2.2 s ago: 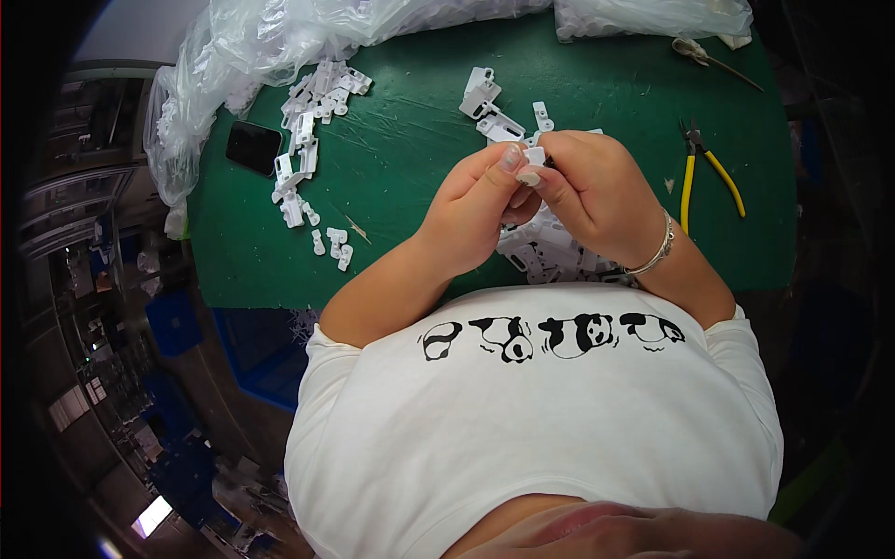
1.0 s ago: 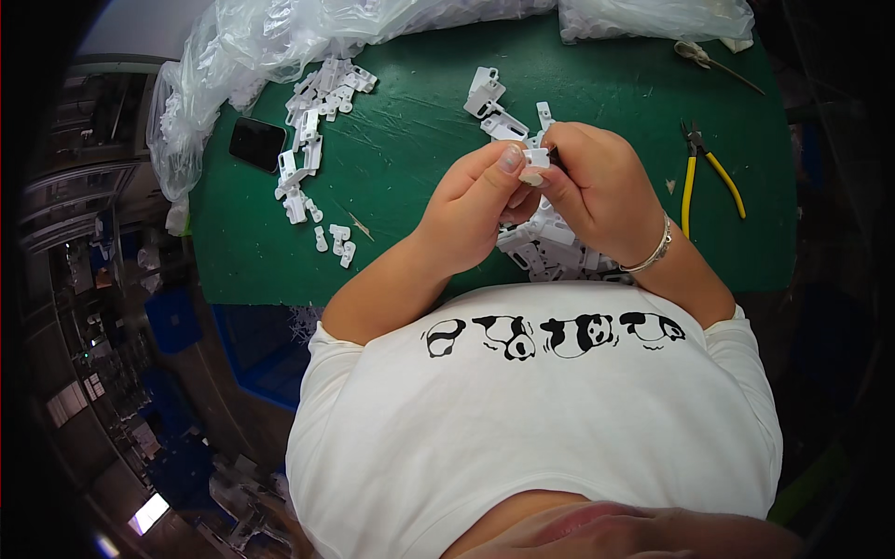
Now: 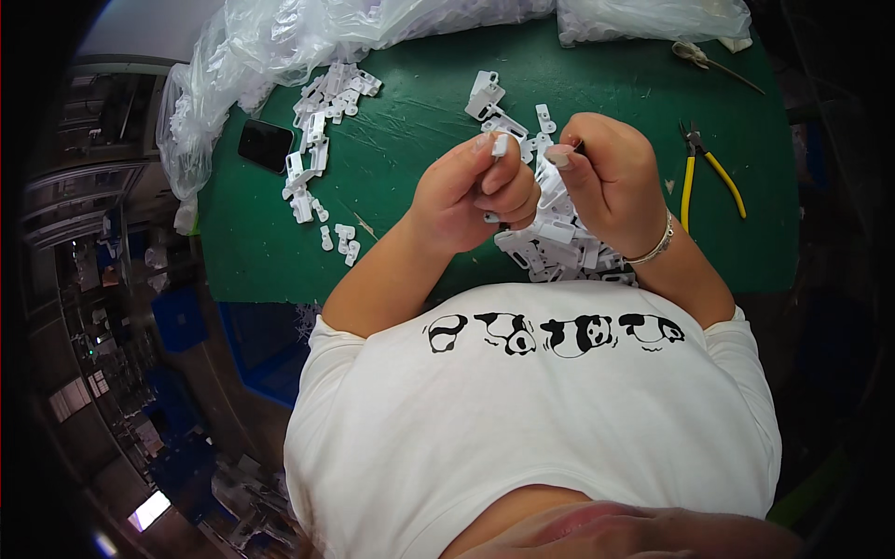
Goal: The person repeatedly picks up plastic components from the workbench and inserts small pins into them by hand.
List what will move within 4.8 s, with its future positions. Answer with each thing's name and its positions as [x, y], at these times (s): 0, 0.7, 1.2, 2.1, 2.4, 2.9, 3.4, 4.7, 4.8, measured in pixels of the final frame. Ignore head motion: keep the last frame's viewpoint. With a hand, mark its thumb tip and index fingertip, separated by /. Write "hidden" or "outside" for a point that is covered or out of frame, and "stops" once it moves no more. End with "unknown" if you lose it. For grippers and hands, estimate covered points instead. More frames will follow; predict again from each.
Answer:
small dark blade tool: [578, 145] [582, 135] [573, 120] [591, 121] [598, 121] [594, 123] [572, 137] stops
small white plastic tab: [345, 231] [339, 241] [336, 247] [457, 114] [430, 115] [469, 120] [514, 138] [520, 146] [521, 146]
left hand: [484, 130]/[485, 189] [383, 230]/[361, 212] [360, 247]/[348, 231] [478, 87]/[495, 71] [453, 90]/[472, 85] [500, 126]/[505, 100] [520, 152]/[526, 130] [525, 147]/[533, 133] [526, 148]/[533, 134]
right hand: [545, 157]/[566, 156] [557, 138]/[576, 150] [553, 119]/[569, 132] [569, 120]/[579, 135] [568, 126]/[577, 142] [562, 132]/[574, 147] [539, 157]/[559, 151] stops

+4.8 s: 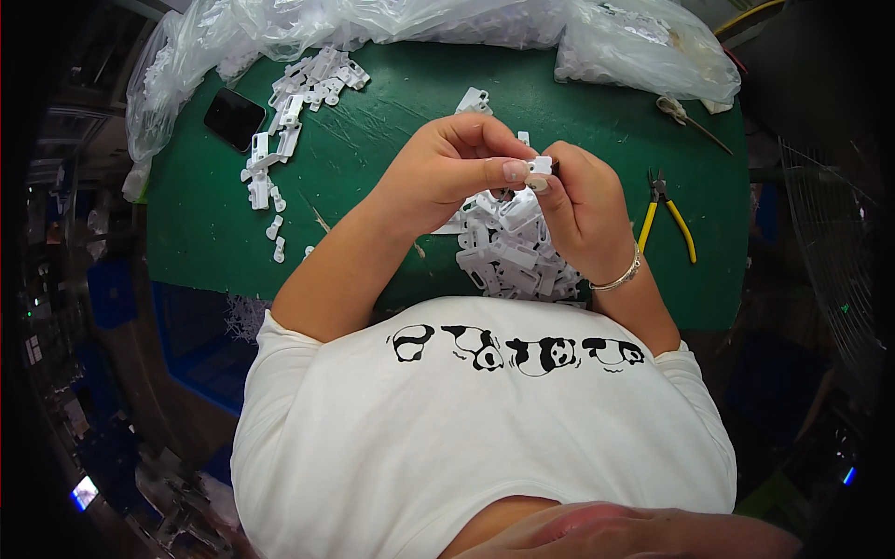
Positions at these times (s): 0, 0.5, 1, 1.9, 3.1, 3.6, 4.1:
small dark blade tool: [555, 168] hidden hidden hidden [551, 178] [533, 183] hidden
small white plastic tab: [301, 263] [301, 263] [344, 228] [496, 129] [537, 167] [536, 166] [527, 178]
left hand: [513, 168]/[521, 157] [519, 167]/[525, 151] [337, 208]/[327, 198] [475, 125]/[481, 116] [514, 156]/[505, 176] [510, 160]/[505, 176] [535, 166]/[525, 149]
right hand: [527, 177]/[544, 181] [550, 174]/[557, 184] [580, 161]/[576, 182] [539, 166]/[554, 176] [519, 184]/[535, 189] [509, 192]/[517, 188] [571, 160]/[571, 177]

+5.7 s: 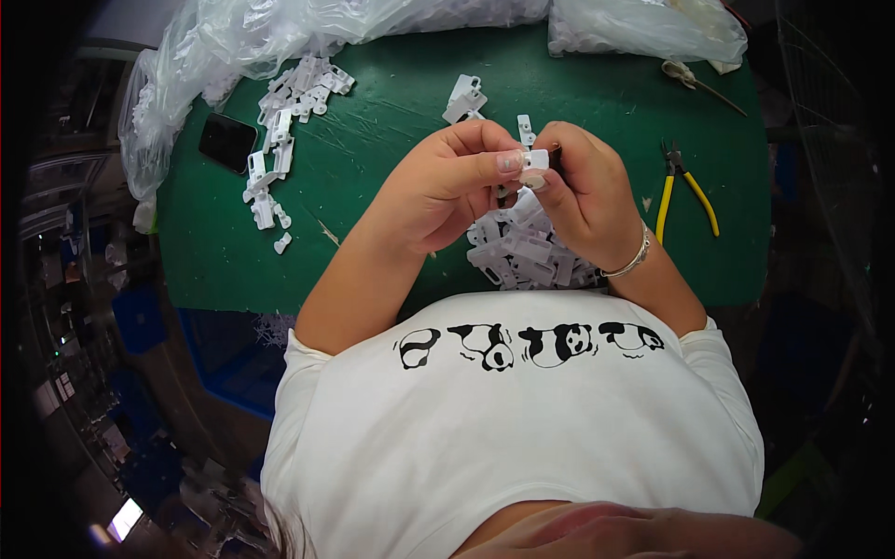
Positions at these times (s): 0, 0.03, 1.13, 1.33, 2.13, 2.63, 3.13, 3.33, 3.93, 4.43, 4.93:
small dark blade tool: [554, 157] [553, 157] [552, 180] [593, 142] hidden hidden hidden hidden [578, 138] [548, 157] [540, 173]
small white plastic tab: [534, 161] [533, 161] [526, 152] [524, 141] hidden hidden hidden hidden hidden hidden hidden
small white plastic tab: [282, 243] [282, 243] [282, 243] [282, 243] [282, 243] [286, 235] [304, 236] [289, 243] [500, 122] [526, 159] [520, 168]
left hand: [505, 151]/[511, 155] [508, 152]/[512, 156] [497, 149]/[497, 150] [503, 142]/[501, 138] [519, 191]/[511, 149] [286, 243]/[277, 238] [305, 235]/[288, 247] [296, 238]/[282, 245] [486, 135]/[500, 117] [505, 151]/[506, 184] [502, 166]/[490, 189]
right hand: [519, 175]/[535, 161] [519, 176]/[534, 161] [523, 193]/[542, 190] [546, 154]/[571, 165] [568, 121]/[593, 143] [551, 126]/[576, 147] [557, 130]/[583, 148] [554, 129]/[578, 147] [531, 139]/[564, 143] [514, 175]/[535, 160] [508, 191]/[541, 185]

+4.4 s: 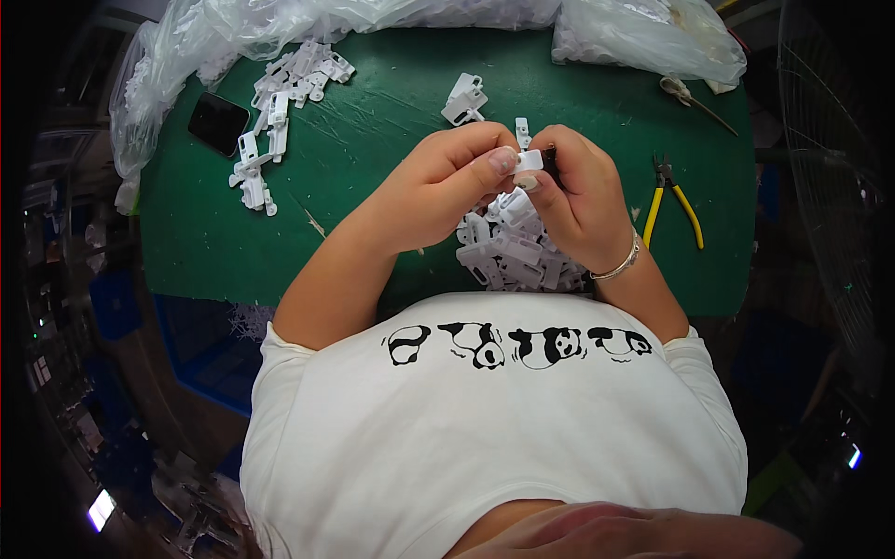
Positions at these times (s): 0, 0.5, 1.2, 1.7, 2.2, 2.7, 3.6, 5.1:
small dark blade tool: [550, 161] [540, 175] [557, 174] [571, 141] hidden hidden [562, 147] [534, 161]
large white plastic bracket: [252, 193] [252, 193] [252, 193] [252, 193] [252, 193] [249, 191] [498, 91] [519, 137]
left hand: [510, 150]/[507, 183] [505, 165]/[489, 188] [501, 157]/[492, 190] [514, 180]/[514, 163] [518, 186]/[506, 177] [258, 187]/[241, 190] [483, 101]/[523, 107] [491, 143]/[522, 169]
right hand: [515, 176]/[535, 163] [507, 191]/[539, 187] [520, 189]/[544, 188] [552, 156]/[557, 156] [533, 169]/[571, 171] [536, 154]/[569, 165] [513, 168]/[549, 145] [499, 178]/[532, 171]

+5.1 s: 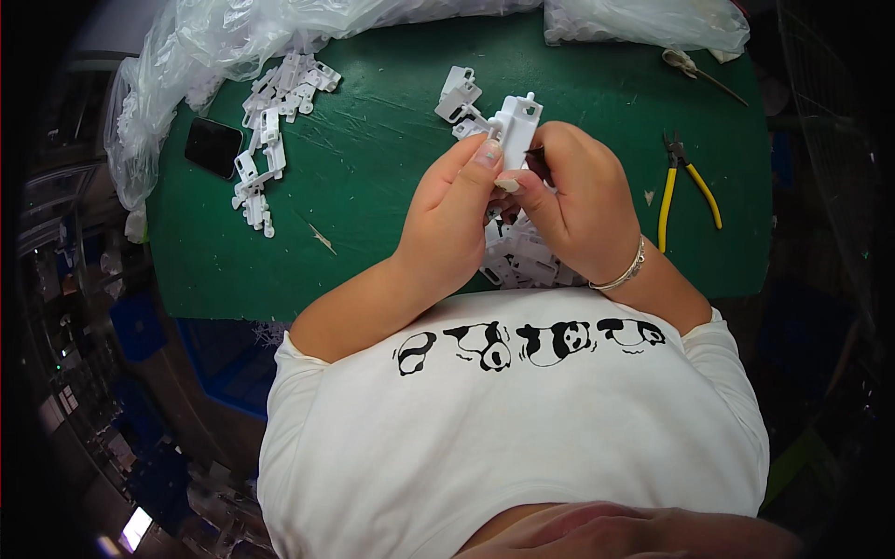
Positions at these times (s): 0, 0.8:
large white plastic bracket: [516, 131] [481, 110]
left hand: [487, 141]/[523, 165] [455, 122]/[469, 166]
right hand: [499, 178]/[535, 165] [529, 147]/[559, 157]

